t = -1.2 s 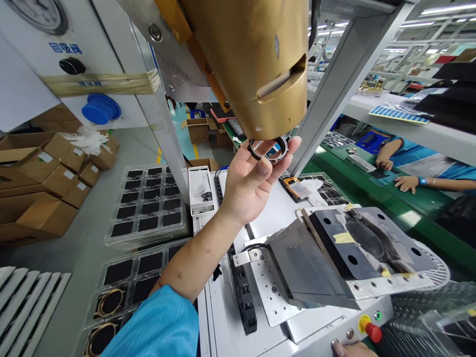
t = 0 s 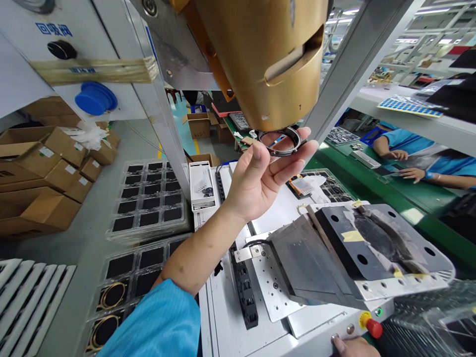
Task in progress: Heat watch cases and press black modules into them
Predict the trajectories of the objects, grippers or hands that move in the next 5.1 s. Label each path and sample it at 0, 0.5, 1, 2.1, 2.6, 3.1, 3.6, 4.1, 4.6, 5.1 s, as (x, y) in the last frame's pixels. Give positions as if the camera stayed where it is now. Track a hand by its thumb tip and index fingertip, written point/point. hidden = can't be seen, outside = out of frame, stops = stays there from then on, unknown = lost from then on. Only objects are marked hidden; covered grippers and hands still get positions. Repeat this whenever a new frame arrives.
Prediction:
left hand: (258, 130)/(281, 125) (258, 127)/(291, 130) (266, 140)/(286, 148) unknown

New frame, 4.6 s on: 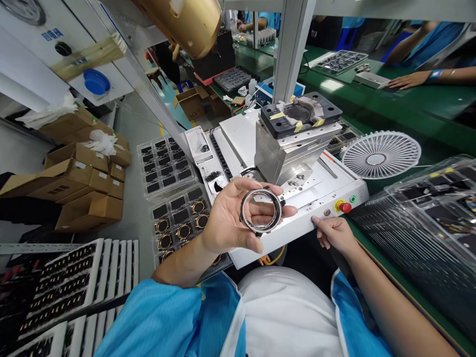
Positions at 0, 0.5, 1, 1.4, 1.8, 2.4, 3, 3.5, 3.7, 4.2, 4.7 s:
round metal watch case: (261, 210) (261, 210) (262, 212) (261, 211) (260, 211) (302, 233) (306, 237) (304, 233) (307, 231) (293, 221) (293, 215)
left hand: (263, 249)/(256, 191) (260, 245)/(256, 191) (262, 249)/(257, 193) (261, 247)/(257, 193) (259, 245)/(257, 192) (294, 244)/(309, 220) (293, 237)/(309, 230) (290, 230)/(298, 216) (296, 238)/(294, 210) (297, 233)/(293, 206) (295, 221)/(288, 201)
right hand: (311, 216)/(320, 238) (312, 216)/(320, 238) (312, 217)/(320, 238) (312, 217)/(319, 238) (312, 217)/(320, 238) (311, 218)/(320, 238) (298, 258)/(313, 235) (301, 249)/(318, 231) (300, 250)/(318, 226) (279, 239)/(293, 215) (433, 224)/(443, 205)

